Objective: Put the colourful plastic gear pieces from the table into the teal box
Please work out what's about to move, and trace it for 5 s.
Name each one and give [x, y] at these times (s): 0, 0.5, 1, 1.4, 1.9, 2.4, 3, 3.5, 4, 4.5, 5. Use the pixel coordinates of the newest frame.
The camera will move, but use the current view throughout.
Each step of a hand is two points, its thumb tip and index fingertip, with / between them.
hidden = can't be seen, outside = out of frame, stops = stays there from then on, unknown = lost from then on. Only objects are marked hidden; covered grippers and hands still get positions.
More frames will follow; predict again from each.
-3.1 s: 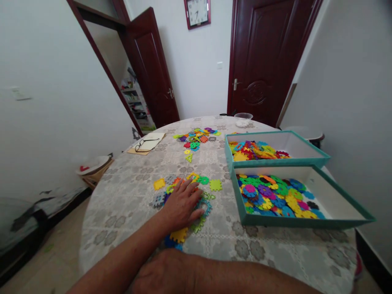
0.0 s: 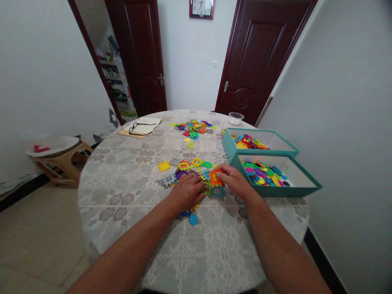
orange gear pieces: [216, 177] [213, 179] [201, 182] [197, 181] [209, 172] [257, 134] hidden hidden hidden hidden hidden
teal square gear frame: [217, 192] [217, 192] [217, 192] [217, 192] [217, 192] [217, 192] [207, 173] [215, 172] stops
yellow square gear piece: [190, 203] [190, 203] [190, 203] [190, 203] [190, 203] [190, 203] [190, 203] [190, 203] [192, 196] [191, 193] [191, 193]
left hand: [205, 195]/[206, 190] [190, 174]/[192, 175] [187, 172]/[185, 178] [184, 168]/[185, 173] [187, 175]/[192, 171] [177, 185]/[178, 172] [185, 215]/[186, 186] [192, 211]/[197, 188] [188, 207]/[193, 189] [187, 204]/[192, 187] [187, 203]/[191, 186]
right hand: [217, 175]/[214, 174] [216, 178]/[212, 171] [204, 181]/[200, 168] [199, 185]/[192, 175] [210, 171]/[207, 162] [258, 133]/[258, 127] [208, 177]/[205, 168] [217, 170]/[214, 170] [218, 175]/[214, 174] [216, 181]/[213, 173] [216, 177]/[215, 175]

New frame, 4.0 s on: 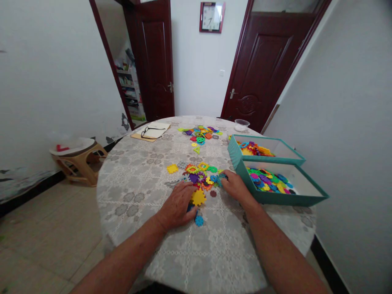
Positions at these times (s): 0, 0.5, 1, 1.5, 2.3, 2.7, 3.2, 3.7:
teal square gear frame: [219, 179] [218, 179] [218, 177] [220, 174] [198, 189] [194, 190] [183, 181] [185, 183]
lime green square gear frame: hidden hidden hidden hidden [200, 186] [194, 186] [211, 161] [233, 134]
left hand: [195, 208]/[200, 191] [194, 205]/[199, 189] [194, 205]/[198, 188] [196, 206]/[199, 190] [195, 200]/[197, 180] [194, 191]/[197, 188] [184, 181]/[188, 180] [183, 184]/[185, 175]
right hand: [224, 180]/[220, 178] [221, 185]/[219, 178] [222, 181]/[221, 179] [221, 174]/[222, 177] [200, 190]/[201, 187] [200, 187]/[199, 188] [217, 163]/[213, 162] [230, 133]/[232, 129]

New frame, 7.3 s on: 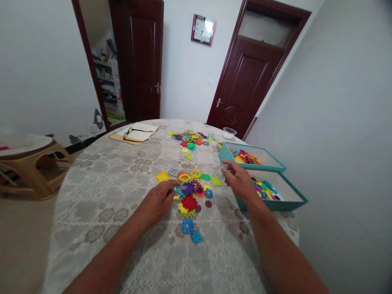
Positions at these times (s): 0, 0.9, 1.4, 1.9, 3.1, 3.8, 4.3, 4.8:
grey square gear piece: [178, 188] [223, 167] [209, 154] [226, 140] hidden hidden hidden hidden
red square gear piece: [189, 203] [189, 203] [189, 203] [189, 203] [184, 213] [175, 196] [172, 185] [171, 183]
blue round gear: [209, 194] [209, 194] [209, 194] [209, 194] [209, 194] [202, 203] [201, 191] [197, 191]
left hand: [173, 193]/[181, 185] [181, 196]/[184, 187] [181, 191]/[181, 187] [170, 189]/[171, 186] [187, 229]/[185, 198] [176, 201]/[180, 189] [173, 189]/[171, 192] [177, 186]/[174, 187]
right hand: [224, 170]/[222, 162] [222, 171]/[217, 165] [214, 156]/[210, 155] [231, 140]/[229, 139] [203, 185]/[197, 180] [204, 206]/[205, 202] [201, 190]/[201, 190] [199, 189]/[198, 189]

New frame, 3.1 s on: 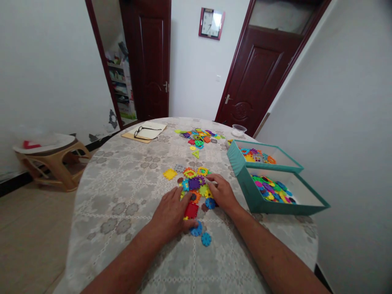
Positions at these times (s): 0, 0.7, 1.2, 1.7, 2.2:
red square gear piece: [192, 211] [183, 193] [180, 183] [178, 181] [178, 179]
blue round gear: [211, 203] [209, 202] [210, 189] [205, 189] [236, 167]
left hand: [195, 227]/[193, 196] [184, 198]/[188, 187] [181, 187]/[179, 189] [185, 183]/[181, 185] [186, 185]/[183, 183]
right hand: [211, 183]/[205, 178] [212, 204]/[213, 201] [209, 189]/[209, 188] [206, 187]/[206, 187] [242, 169]/[236, 164]

